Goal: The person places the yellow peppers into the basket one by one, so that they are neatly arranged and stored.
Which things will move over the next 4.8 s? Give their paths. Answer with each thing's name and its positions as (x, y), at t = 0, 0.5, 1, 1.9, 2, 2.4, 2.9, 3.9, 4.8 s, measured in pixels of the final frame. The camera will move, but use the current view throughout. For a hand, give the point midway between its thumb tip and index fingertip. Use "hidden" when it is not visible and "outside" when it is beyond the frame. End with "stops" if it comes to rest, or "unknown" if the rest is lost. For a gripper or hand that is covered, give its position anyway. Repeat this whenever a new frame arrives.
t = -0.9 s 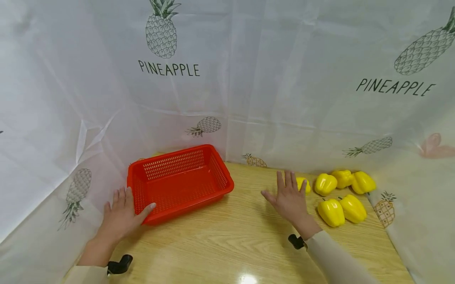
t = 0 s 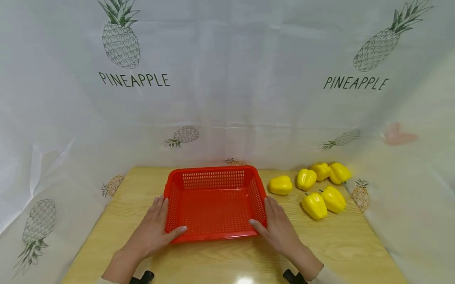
yellow bell pepper: (280, 185) (280, 185) (280, 185) (279, 185) (279, 187) (280, 188) (280, 188) (282, 184) (285, 175)
right hand: (259, 211) (264, 217) (288, 189) (279, 186) (279, 188) (283, 191) (284, 189) (287, 187) (288, 178)

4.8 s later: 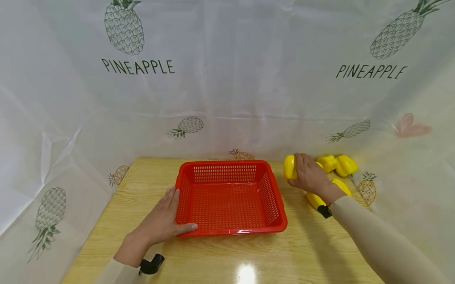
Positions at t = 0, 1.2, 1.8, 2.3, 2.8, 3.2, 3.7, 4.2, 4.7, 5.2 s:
yellow bell pepper: (292, 167) (212, 176) (203, 185) stops
right hand: (295, 171) (211, 179) (203, 188) (202, 191) (202, 192) (205, 188) (246, 167) (302, 173) (327, 198) (327, 202)

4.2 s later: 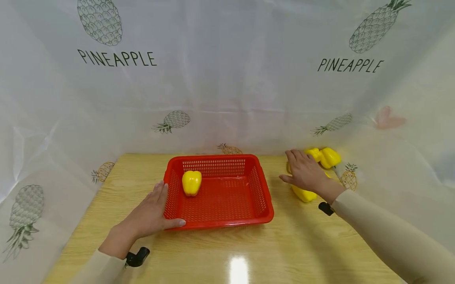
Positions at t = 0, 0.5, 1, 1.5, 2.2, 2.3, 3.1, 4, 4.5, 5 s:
yellow bell pepper: (304, 192) (304, 192) (305, 191) (299, 188) (286, 184) (285, 184) (283, 178) (266, 157) (222, 163) (212, 176)
right hand: (287, 166) (311, 189) (311, 193) (304, 190) (290, 187) (290, 187) (287, 180) (270, 160) (225, 164) (214, 179)

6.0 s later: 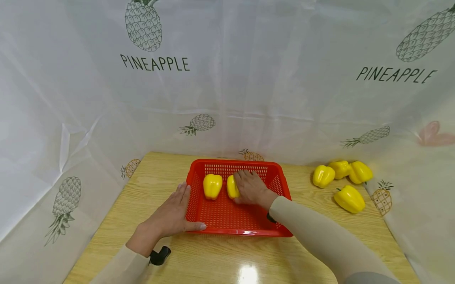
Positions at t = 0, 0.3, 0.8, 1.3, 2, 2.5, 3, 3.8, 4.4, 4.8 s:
yellow bell pepper: (349, 199) (349, 199) (349, 199) (349, 199) (349, 199) (349, 199) (349, 199) (351, 200) (349, 200) (334, 201)
right hand: (235, 189) (235, 189) (235, 188) (234, 189) (234, 188) (249, 174) (301, 173) (355, 202) (356, 208) (339, 208)

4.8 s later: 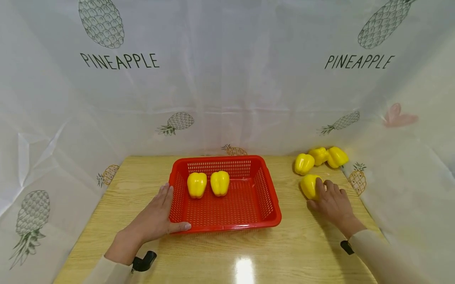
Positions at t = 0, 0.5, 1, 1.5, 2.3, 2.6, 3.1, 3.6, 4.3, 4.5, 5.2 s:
yellow bell pepper: (312, 187) (300, 187) (298, 187) (299, 186) (292, 166) (278, 159) (250, 169) (243, 178) (240, 183) stops
right hand: (318, 194) (308, 193) (303, 187) (304, 190) (296, 169) (282, 163) (252, 170) (245, 181) (242, 186) stops

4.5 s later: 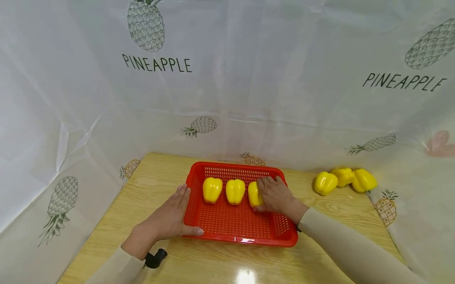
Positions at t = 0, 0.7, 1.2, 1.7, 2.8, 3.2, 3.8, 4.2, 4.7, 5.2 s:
yellow bell pepper: (325, 183) (325, 183) (325, 183) (325, 183) (324, 182) (323, 183) (319, 187) (316, 191) (316, 192) (318, 188)
right hand: (258, 197) (257, 196) (259, 191) (298, 175) (328, 184) (326, 186) (324, 189) (321, 195) (320, 195) (325, 190)

